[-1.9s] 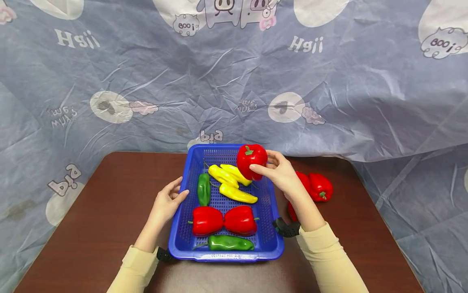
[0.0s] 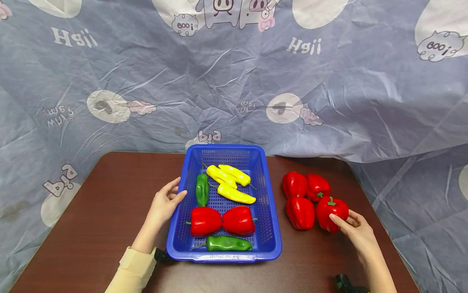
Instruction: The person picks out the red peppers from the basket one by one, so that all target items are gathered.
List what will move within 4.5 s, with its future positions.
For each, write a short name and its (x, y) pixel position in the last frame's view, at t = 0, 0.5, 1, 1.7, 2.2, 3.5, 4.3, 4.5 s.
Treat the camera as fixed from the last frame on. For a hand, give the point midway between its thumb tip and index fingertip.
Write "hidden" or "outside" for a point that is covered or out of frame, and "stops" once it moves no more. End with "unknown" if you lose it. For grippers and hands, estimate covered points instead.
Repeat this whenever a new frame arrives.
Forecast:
right hand: (346, 212) (344, 214) (343, 214) (351, 201) (340, 180) (253, 168) (233, 190) (232, 197)

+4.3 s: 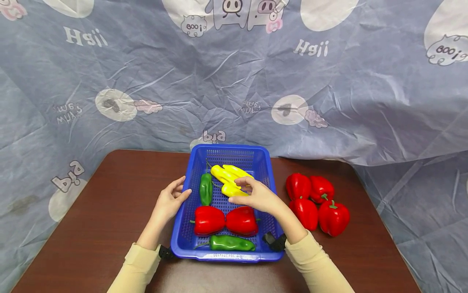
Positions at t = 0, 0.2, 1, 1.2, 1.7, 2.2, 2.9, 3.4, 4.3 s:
red bell pepper: (242, 221) (242, 221) (242, 221) (242, 221) (243, 221) (246, 203) (274, 187) (309, 200) (317, 237)
right hand: (237, 190) (236, 197) (239, 215) (240, 219) (243, 221) (250, 198) (284, 183) (321, 196) (329, 235)

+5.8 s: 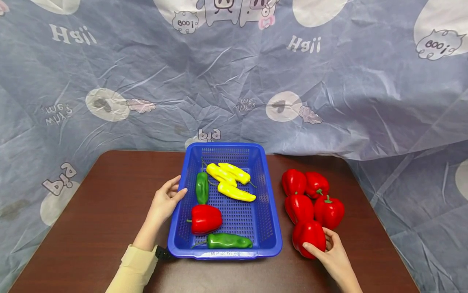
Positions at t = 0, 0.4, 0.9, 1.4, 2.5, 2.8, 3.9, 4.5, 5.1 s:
right hand: (320, 236) (319, 235) (325, 231) (330, 224) (257, 170) (240, 171) (208, 210) (204, 219) (204, 217)

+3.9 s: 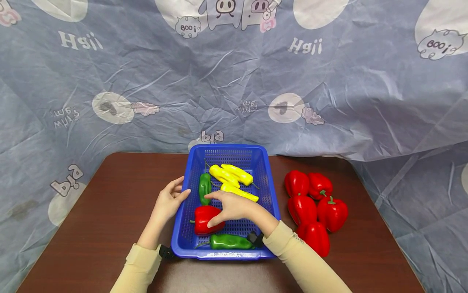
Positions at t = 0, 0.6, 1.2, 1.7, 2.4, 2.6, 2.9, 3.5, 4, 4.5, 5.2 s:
red bell pepper: (209, 220) (208, 220) (208, 218) (208, 204) (228, 187) (242, 184) (268, 187) (315, 204) (346, 220) (351, 235) (346, 244)
right hand: (211, 211) (207, 219) (207, 217) (212, 202) (239, 184) (255, 181) (284, 184) (333, 204) (364, 222) (369, 237) (362, 245)

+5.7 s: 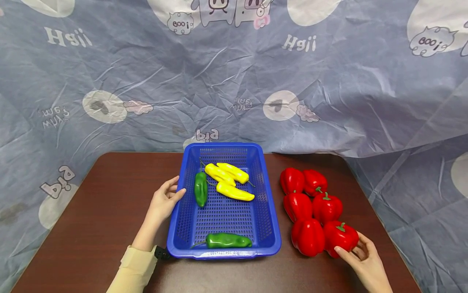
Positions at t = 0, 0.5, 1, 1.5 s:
right hand: (352, 240) (356, 240) (368, 225) (342, 204)

